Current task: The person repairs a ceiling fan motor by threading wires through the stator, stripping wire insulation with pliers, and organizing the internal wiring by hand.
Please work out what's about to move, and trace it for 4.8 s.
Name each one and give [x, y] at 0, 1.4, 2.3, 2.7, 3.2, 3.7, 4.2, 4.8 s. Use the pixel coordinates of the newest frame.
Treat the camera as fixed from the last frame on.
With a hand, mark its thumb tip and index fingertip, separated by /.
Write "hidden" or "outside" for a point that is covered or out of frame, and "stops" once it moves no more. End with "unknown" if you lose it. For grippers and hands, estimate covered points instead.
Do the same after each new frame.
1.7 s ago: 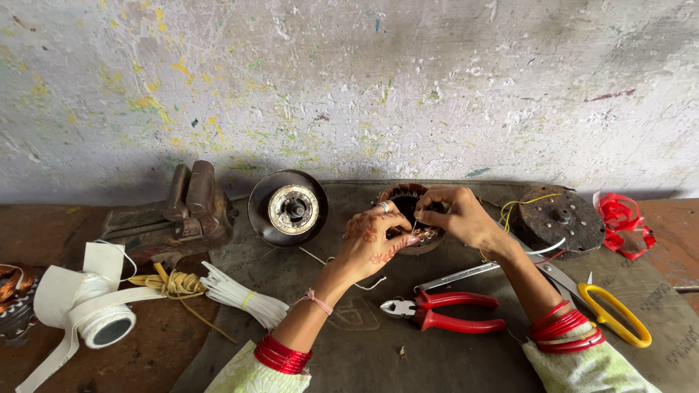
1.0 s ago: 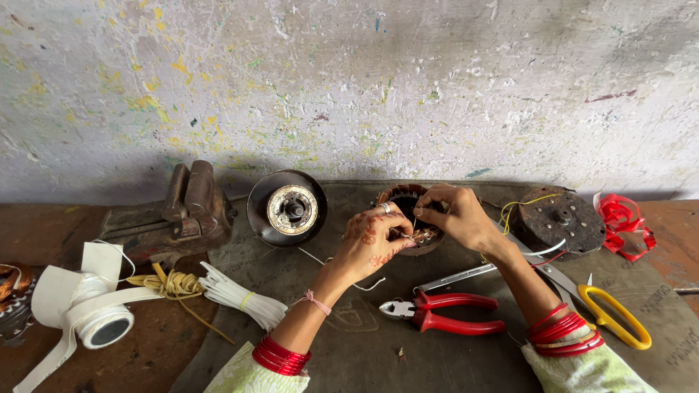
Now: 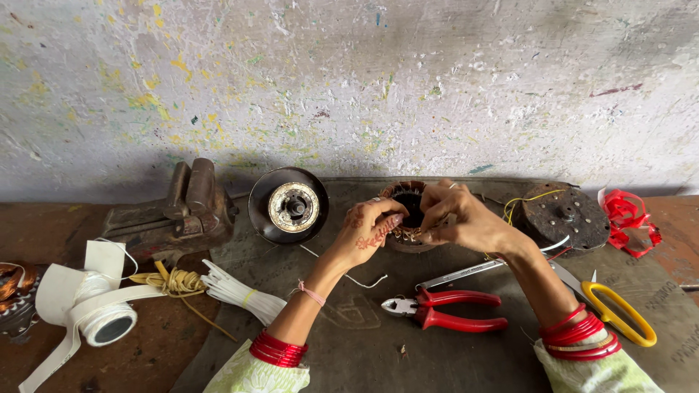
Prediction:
red-handled pliers: [438, 310] [437, 314] [466, 231] [456, 224] [454, 228] [456, 231] [454, 226] [459, 218]
left hand: [403, 217]/[404, 213] [406, 236]/[405, 234] [403, 219]/[400, 221] [406, 222]/[404, 224] [408, 224]/[404, 226] [409, 226]/[404, 227] [407, 223]/[405, 226] [405, 220]/[401, 227]
right hand: [427, 243]/[422, 238] [465, 351]/[432, 288] [488, 236]/[485, 212] [486, 233]/[467, 190] [477, 223]/[470, 204] [473, 233]/[474, 216] [478, 225]/[474, 208] [490, 219]/[467, 181]

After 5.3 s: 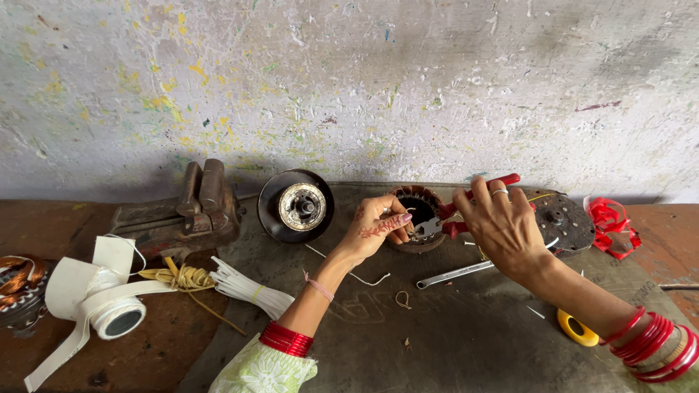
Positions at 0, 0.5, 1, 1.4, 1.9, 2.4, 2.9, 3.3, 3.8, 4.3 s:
red-handled pliers: [454, 218] [456, 222] [455, 225] [460, 224] [463, 223] [471, 222] [471, 222] [469, 220] [460, 220] [459, 219]
left hand: [409, 214]/[406, 222] [411, 216]/[407, 224] [370, 180]/[373, 189] [394, 248]/[383, 236] [420, 241]/[412, 230] [409, 220]/[406, 223] [420, 248]/[412, 228] [414, 232]/[412, 228] stops
right hand: [477, 212]/[465, 189] [476, 211]/[476, 203] [473, 216]/[467, 203] [478, 231]/[471, 210] [477, 233]/[469, 206] [485, 238]/[474, 197] [479, 238]/[476, 191] [487, 231]/[476, 189] [482, 225]/[467, 186] [479, 218]/[468, 187]

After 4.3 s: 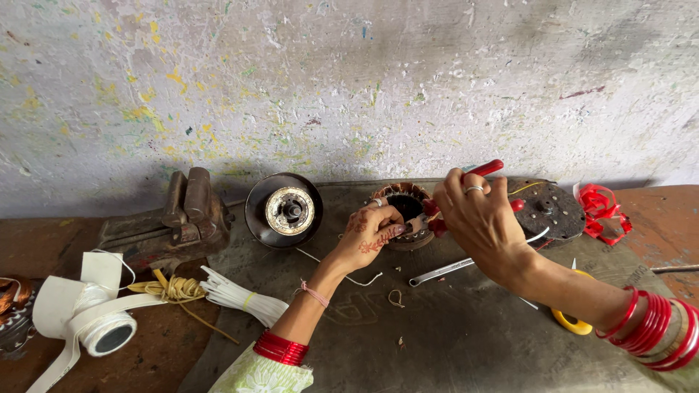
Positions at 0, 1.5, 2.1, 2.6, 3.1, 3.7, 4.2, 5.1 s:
red-handled pliers: [441, 215] [444, 244] [451, 293] [451, 293] [451, 293] [447, 294] [456, 299] [434, 224]
left hand: [404, 227]/[399, 225] [403, 228]/[397, 224] [380, 217]/[371, 224] [383, 227]/[369, 221] [394, 235]/[391, 226] [396, 231]/[393, 225] [393, 234]/[388, 229] [392, 235]/[387, 228]
right hand: [465, 213]/[451, 182] [459, 236]/[453, 218] [444, 268]/[442, 253] [399, 239]/[399, 227] [391, 256]/[389, 246] [462, 329]/[446, 265] [472, 319]/[474, 286] [466, 230]/[458, 195]

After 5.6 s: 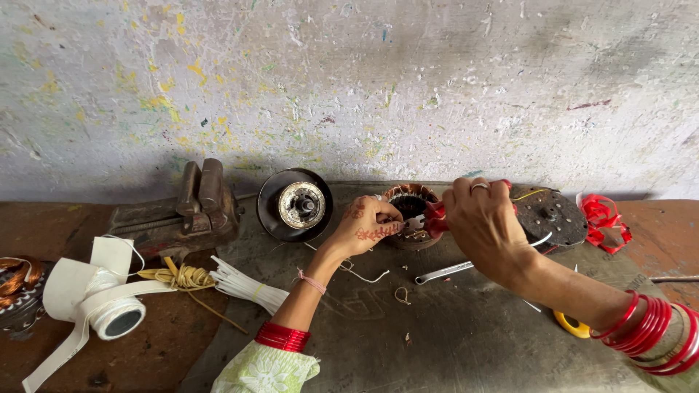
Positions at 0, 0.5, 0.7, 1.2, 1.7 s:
red-handled pliers: [440, 218] [446, 223] [445, 223] [466, 284] [468, 304]
left hand: [402, 229]/[399, 219] [403, 227]/[397, 221] [403, 228]/[397, 222] [405, 223]/[399, 222] [397, 208]/[397, 214]
right hand: [447, 222]/[469, 200] [451, 227]/[468, 209] [462, 234]/[466, 206] [479, 302]/[478, 267] [444, 213]/[434, 208]

